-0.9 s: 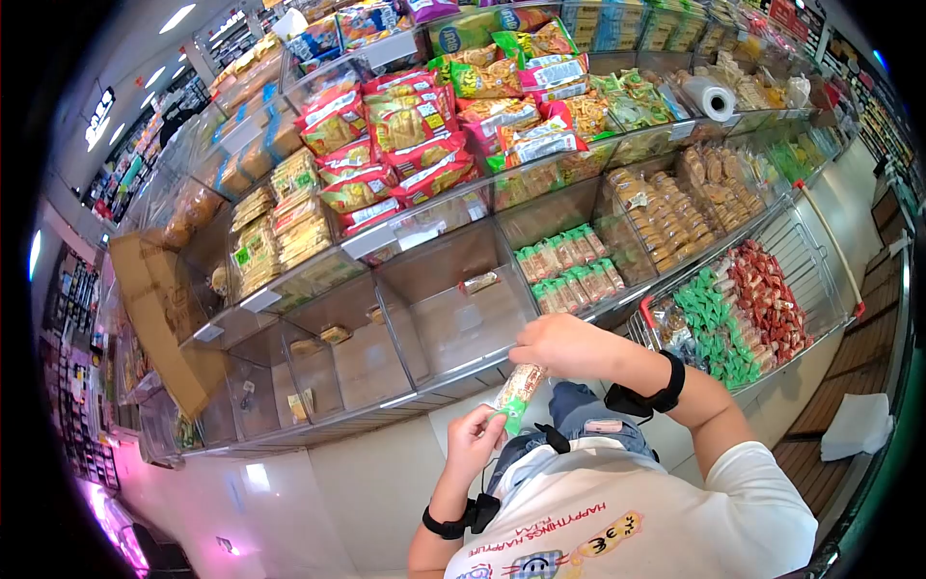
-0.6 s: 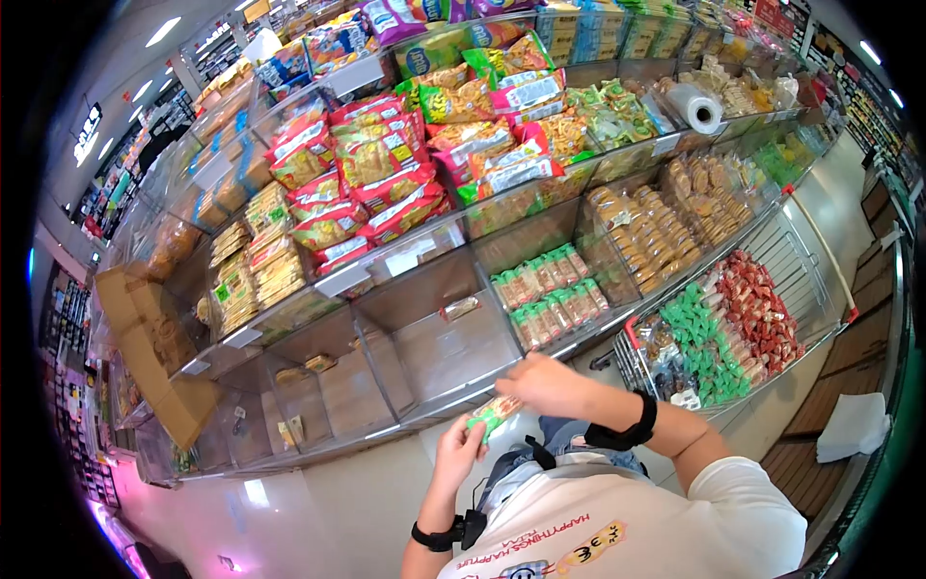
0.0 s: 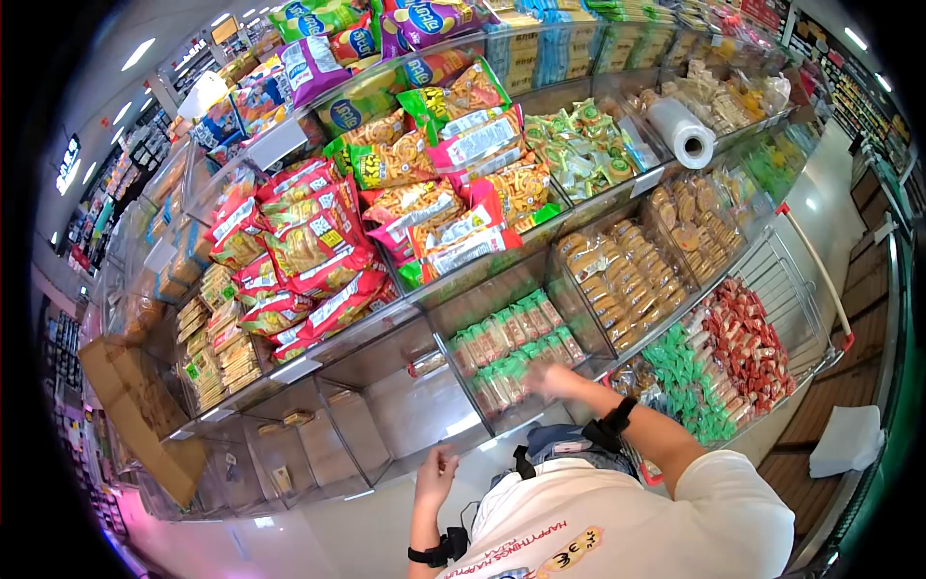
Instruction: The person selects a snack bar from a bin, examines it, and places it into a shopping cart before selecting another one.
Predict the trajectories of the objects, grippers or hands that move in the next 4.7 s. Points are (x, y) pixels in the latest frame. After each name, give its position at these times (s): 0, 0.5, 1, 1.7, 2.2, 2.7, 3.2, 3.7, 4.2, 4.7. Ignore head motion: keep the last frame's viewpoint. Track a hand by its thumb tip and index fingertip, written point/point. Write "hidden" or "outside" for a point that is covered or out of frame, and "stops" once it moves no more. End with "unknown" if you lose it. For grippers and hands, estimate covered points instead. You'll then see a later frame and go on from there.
green-ended wrapped snack bar: (534, 379) (557, 348) (559, 346) (562, 342) (558, 346) (569, 347) stops
left hand: (454, 460)/(449, 451) (454, 463)/(449, 455) (460, 449)/(457, 444) (473, 447)/(470, 443) (487, 439)/(478, 435) (537, 377)/(533, 376) (583, 362)/(577, 359) (541, 381)/(533, 379) (519, 404)/(516, 398) (503, 442)/(498, 438)
right hand: (526, 389)/(525, 376) (548, 356)/(556, 353) (545, 363)/(551, 352) (542, 361)/(551, 344) (535, 355)/(549, 345) (532, 360)/(541, 356) (584, 348)/(589, 351) (687, 314)/(688, 314) (695, 326)/(690, 318) (654, 349)/(658, 337)

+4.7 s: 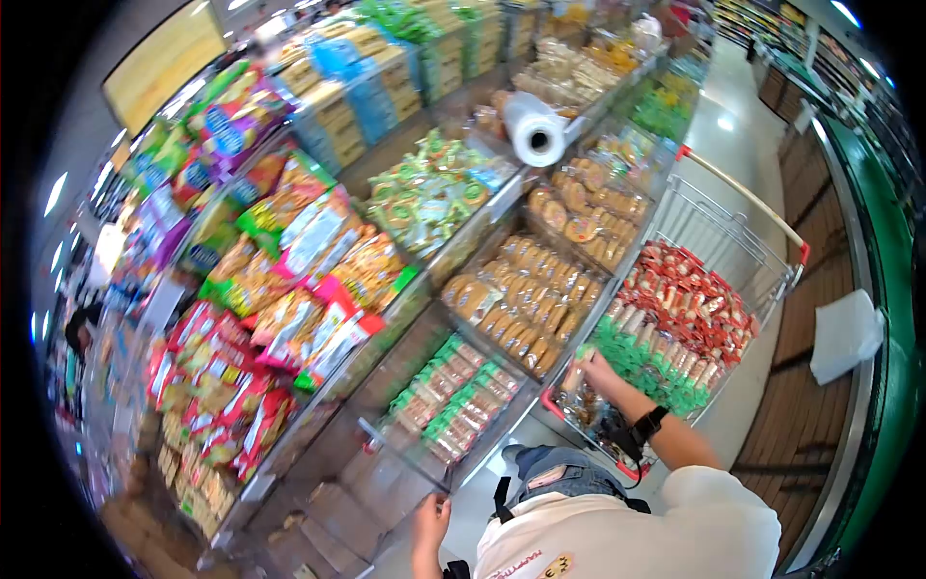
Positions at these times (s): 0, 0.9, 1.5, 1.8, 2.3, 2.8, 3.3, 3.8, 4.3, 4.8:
green-ended wrapped snack bar: (577, 369) outside outside outside outside (426, 574) (447, 497) (489, 382) stops
left hand: (449, 502)/(444, 498) outside outside outside outside outside (439, 497)/(448, 507) (432, 498)/(437, 500) (433, 517)/(440, 517) (434, 509)/(440, 511)
right hand: (574, 364)/(577, 347) outside outside outside outside (453, 572)/(435, 567) (456, 513)/(452, 492) (481, 387)/(491, 376) (489, 391)/(495, 381) (489, 392)/(494, 382)

